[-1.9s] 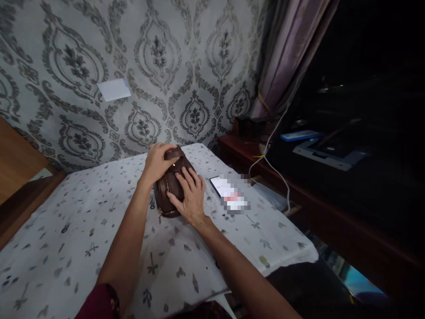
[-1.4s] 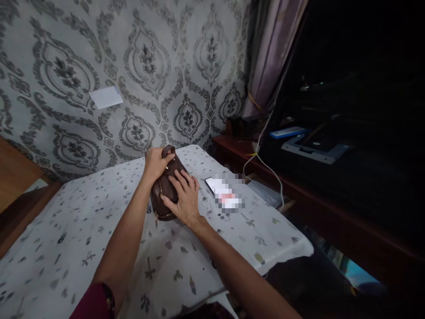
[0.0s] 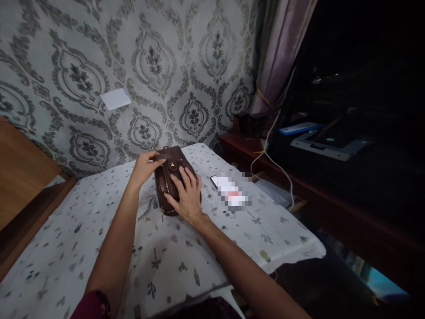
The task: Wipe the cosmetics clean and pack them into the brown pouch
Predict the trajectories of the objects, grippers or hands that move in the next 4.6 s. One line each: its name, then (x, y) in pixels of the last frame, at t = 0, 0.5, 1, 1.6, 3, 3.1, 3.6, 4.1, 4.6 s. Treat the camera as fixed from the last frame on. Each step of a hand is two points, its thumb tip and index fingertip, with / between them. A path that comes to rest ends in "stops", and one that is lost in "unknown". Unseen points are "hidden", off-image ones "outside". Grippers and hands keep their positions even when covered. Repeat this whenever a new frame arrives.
left hand: (166, 160)/(164, 161) (160, 162)/(160, 166) (161, 162)/(159, 167) (162, 165)/(159, 171) (182, 154)/(176, 159) unknown
right hand: (166, 192)/(170, 176) (168, 192)/(165, 178) (167, 191)/(166, 178) (168, 191)/(165, 178) (173, 188)/(179, 175) (173, 188)/(179, 175) (170, 189)/(178, 174) (171, 189)/(178, 173) (170, 191)/(170, 178)

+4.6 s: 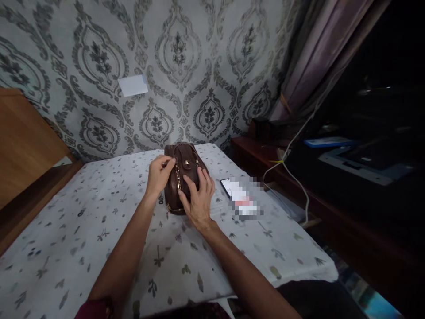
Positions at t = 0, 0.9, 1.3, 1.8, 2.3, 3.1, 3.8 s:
left hand: (175, 159)/(176, 164) (179, 163)/(176, 169) (178, 164)/(177, 168) (199, 158)/(196, 157) (197, 156)/(194, 158) (201, 163)/(196, 166) (191, 186)/(195, 163)
right hand: (182, 189)/(183, 176) (183, 188)/(179, 177) (183, 188)/(182, 175) (192, 194)/(193, 183) (191, 194)/(191, 184) (190, 193)/(192, 184) (206, 186)/(209, 175)

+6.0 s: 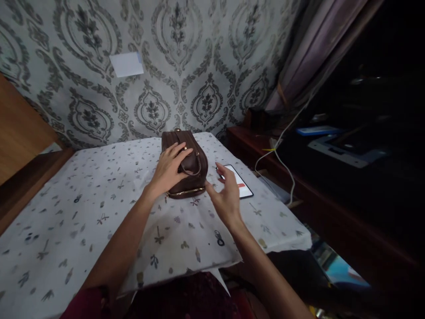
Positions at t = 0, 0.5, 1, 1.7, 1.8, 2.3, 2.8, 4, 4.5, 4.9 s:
left hand: (189, 170)/(193, 150) (189, 170)/(194, 150) (189, 169)/(194, 150) (178, 153)/(178, 151) (177, 153)/(178, 150) (178, 153)/(176, 159) (187, 155)/(188, 147) (199, 154)/(196, 156) (198, 154)/(197, 151) (198, 156)/(197, 156)
right hand: (207, 180)/(213, 163) (202, 169)/(210, 150) (200, 169)/(205, 151) (187, 182)/(184, 166) (187, 182)/(183, 167) (188, 182)/(182, 167) (193, 181)/(193, 167) (192, 183)/(190, 169) (198, 183)/(197, 166) (197, 185)/(196, 166)

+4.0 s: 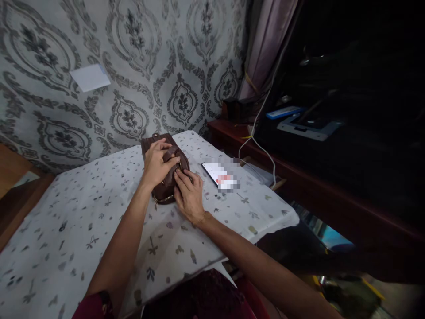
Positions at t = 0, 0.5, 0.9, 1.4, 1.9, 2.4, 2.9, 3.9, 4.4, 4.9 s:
left hand: (177, 157)/(174, 159) (176, 157)/(175, 154) (177, 158)/(175, 159) (177, 162)/(175, 162) (178, 164)/(177, 159) (157, 163)/(159, 160) (157, 162)/(156, 163) (155, 166)/(156, 168) (157, 170)/(156, 175) (159, 174)/(157, 177)
right hand: (176, 187)/(171, 173) (181, 185)/(177, 168) (181, 187)/(176, 169) (181, 186)/(176, 169) (180, 187)/(172, 172) (178, 188)/(169, 174) (175, 192)/(164, 179) stops

